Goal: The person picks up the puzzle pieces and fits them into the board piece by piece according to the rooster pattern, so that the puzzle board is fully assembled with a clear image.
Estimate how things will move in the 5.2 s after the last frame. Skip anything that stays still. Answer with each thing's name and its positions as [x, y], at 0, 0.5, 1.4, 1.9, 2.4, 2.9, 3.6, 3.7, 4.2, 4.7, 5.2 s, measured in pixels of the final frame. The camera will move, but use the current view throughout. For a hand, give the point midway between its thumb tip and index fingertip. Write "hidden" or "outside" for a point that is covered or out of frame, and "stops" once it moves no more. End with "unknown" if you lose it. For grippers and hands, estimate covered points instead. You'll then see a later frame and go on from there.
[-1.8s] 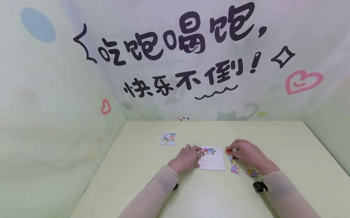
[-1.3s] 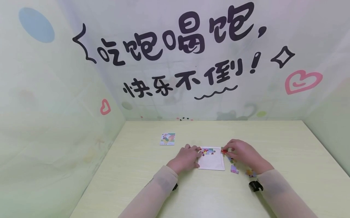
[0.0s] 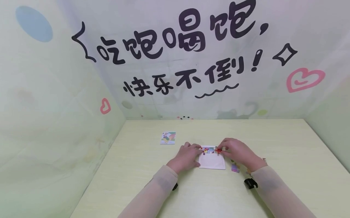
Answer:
right hand: [220, 154] [220, 153] [219, 154] [219, 153] [220, 154] [219, 154] [226, 152] [226, 153] [230, 152] [232, 154] [234, 155]

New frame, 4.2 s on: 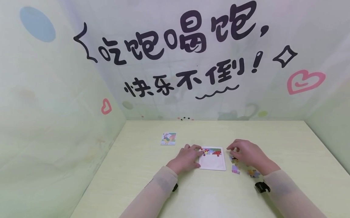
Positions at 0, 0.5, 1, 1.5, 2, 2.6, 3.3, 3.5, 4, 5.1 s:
right hand: [230, 153] [233, 155] [234, 157] [235, 159] [235, 161] [235, 162] [236, 162] [237, 161] stops

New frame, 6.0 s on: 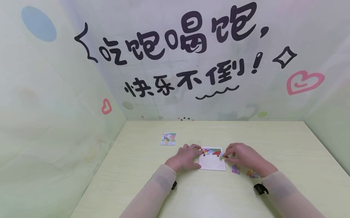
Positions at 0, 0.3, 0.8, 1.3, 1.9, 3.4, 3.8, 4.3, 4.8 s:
blue, green and yellow edge puzzle piece: [224, 156] [222, 157] [216, 156] [211, 155] [208, 157] [205, 156] stops
right hand: [226, 161] [225, 161] [219, 160] [215, 159] [211, 159] [206, 159] stops

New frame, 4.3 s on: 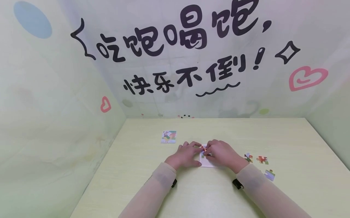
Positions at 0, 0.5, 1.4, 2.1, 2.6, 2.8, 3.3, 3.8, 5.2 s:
right hand: [207, 158] [208, 157] [227, 152] [235, 154] [239, 154] [241, 154] [245, 156] [248, 160] [249, 160]

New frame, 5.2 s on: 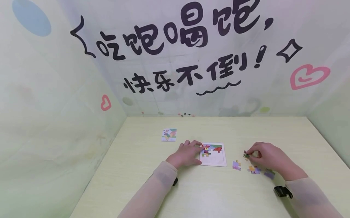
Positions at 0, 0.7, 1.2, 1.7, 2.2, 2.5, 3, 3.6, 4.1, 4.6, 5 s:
dark green center puzzle piece: [247, 156] [234, 155] [230, 155] [226, 154] [221, 154] [217, 153] [213, 154] stops
right hand: [250, 159] [237, 158] [233, 158] [229, 158] [224, 156] [220, 156] [216, 156] [215, 156] [214, 157] [215, 157] [220, 156]

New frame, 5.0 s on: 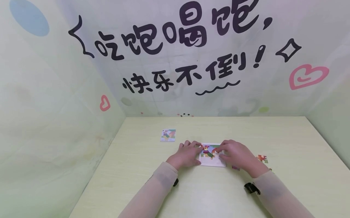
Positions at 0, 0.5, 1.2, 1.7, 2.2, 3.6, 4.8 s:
right hand: [219, 156] [226, 158] [236, 157] [243, 157] [253, 156] [265, 160] [261, 159]

